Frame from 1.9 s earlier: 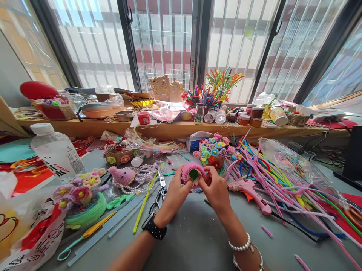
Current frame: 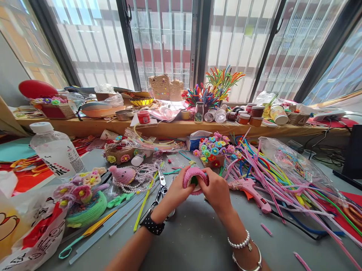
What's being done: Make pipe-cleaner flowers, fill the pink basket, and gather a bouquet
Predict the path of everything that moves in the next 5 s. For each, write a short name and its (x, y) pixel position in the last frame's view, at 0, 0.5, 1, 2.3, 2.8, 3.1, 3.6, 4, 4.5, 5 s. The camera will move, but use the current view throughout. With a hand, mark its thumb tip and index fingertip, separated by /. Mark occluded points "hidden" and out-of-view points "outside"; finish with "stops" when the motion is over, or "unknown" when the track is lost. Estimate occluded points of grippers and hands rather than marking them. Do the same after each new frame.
right hand: (200, 176)/(199, 174) (202, 175)/(201, 176) (199, 176)/(201, 172) (202, 174)/(200, 169) (202, 174)/(201, 170) (203, 174)/(201, 169) (204, 173)/(201, 170) (199, 175)/(199, 164) (203, 175)/(200, 171) (200, 174)/(199, 174)

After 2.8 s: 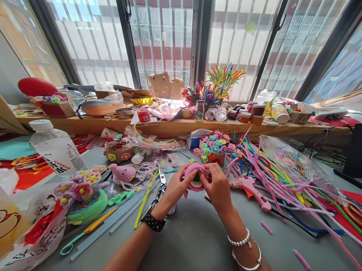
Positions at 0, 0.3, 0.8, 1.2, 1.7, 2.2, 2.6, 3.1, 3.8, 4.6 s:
pink pipe-cleaner basket: (196, 177) (195, 176) (195, 175) (195, 176) (195, 176) (194, 175) (189, 176) (188, 173) (191, 175) (192, 184)
left hand: (194, 172)/(193, 165) (193, 170)/(192, 166) (196, 174)/(192, 164) (194, 175)/(190, 166) (199, 181)/(194, 169) (198, 180)/(191, 170) (188, 180)/(185, 168) (192, 179)/(185, 164) (190, 179)/(187, 167) (189, 184)/(192, 176)
right hand: (202, 172)/(201, 168) (202, 172)/(201, 167) (204, 171)/(201, 168) (199, 174)/(199, 162) (203, 173)/(200, 169) (200, 172)/(199, 172) (194, 173)/(195, 170) (195, 173)/(195, 169) (198, 173)/(197, 171) (198, 179)/(201, 183)

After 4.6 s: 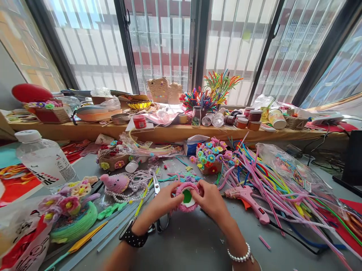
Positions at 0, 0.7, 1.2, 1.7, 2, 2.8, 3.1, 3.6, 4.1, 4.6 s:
pink pipe-cleaner basket: (187, 196) (190, 222) (188, 225) (189, 226) (189, 227) (188, 229) (188, 229) (191, 228) stops
white tissue: (197, 139) (197, 139) (197, 139) (197, 139) (197, 139) (197, 139) (197, 139) (197, 139) (191, 140) (194, 125)
left hand: (184, 197)/(188, 187) (187, 207)/(182, 213) (190, 207)/(187, 208) (186, 210)/(183, 208) (188, 209)/(186, 208) (186, 210)/(186, 208) (189, 210)/(187, 210) stops
right hand: (194, 190)/(196, 195) (193, 206)/(195, 205) (196, 233)/(192, 233) (194, 234)/(192, 234) (194, 221)/(190, 228) (190, 224)/(187, 228) (188, 251)/(188, 232) (189, 175)/(190, 176) (190, 145)/(190, 142) (199, 120)/(198, 112)

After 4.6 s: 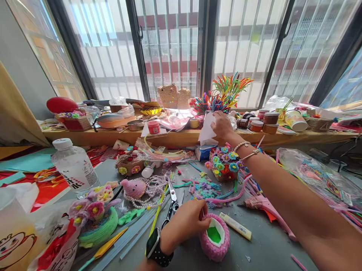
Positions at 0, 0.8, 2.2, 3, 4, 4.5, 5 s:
white tissue: (208, 129) (209, 184) (210, 192) (212, 194) (210, 187) (210, 186) (210, 183)
left hand: (209, 221)/(206, 218) (202, 190)/(202, 186) (191, 180)/(190, 182) (192, 178)/(198, 179) (192, 185)/(194, 183) (188, 184)/(194, 186) (198, 184)/(196, 180)
right hand: (213, 123)/(212, 116) (222, 186)/(216, 167) (232, 183)/(218, 179) (225, 185)/(217, 183) (229, 187)/(227, 187) (230, 180)/(222, 175) (228, 181)/(225, 178)

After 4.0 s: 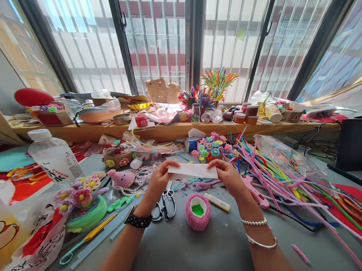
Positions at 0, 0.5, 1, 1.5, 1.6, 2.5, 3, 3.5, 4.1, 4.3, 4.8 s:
white tissue: (193, 170) (193, 169) (193, 167) (193, 167) (193, 167) (191, 173) (191, 169) (198, 168) (201, 166) (201, 166) (199, 176)
left hand: (176, 170)/(179, 168) (173, 169)/(179, 171) (182, 168)/(181, 165) (179, 169)/(180, 167) (178, 169)/(179, 168) (183, 176)/(190, 163) (180, 171)/(182, 169) (181, 172)/(183, 169) (200, 197)/(197, 193) (197, 198)/(193, 199) (190, 197)/(181, 202)
right hand: (210, 169)/(208, 169) (210, 163)/(204, 160) (209, 164)/(207, 162) (210, 166)/(210, 166) (210, 166)/(210, 166) (198, 173)/(197, 175) (202, 171)/(200, 172) (214, 161)/(213, 158) (208, 165)/(207, 167) (208, 165)/(205, 165) (204, 173)/(202, 176)

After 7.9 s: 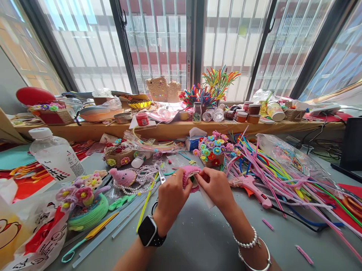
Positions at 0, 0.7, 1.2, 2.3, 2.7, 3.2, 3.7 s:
pink pipe-cleaner basket: (191, 178) (193, 179) (192, 181) (188, 190) (187, 207) (190, 209) (193, 209)
white tissue: (204, 193) (198, 179) (194, 185) (198, 195) (197, 215) (184, 207) (191, 207)
left hand: (187, 178)/(184, 175) (187, 179)/(185, 171) (187, 177)/(187, 171) (186, 181)/(185, 183) (190, 194)/(184, 199) (189, 195)/(184, 199) (191, 196)/(181, 202)
right hand: (198, 175)/(199, 181) (200, 173)/(196, 171) (197, 175)/(195, 171) (199, 184)/(189, 180) (203, 203)/(191, 203) (194, 200)/(192, 206) (199, 198)/(195, 199)

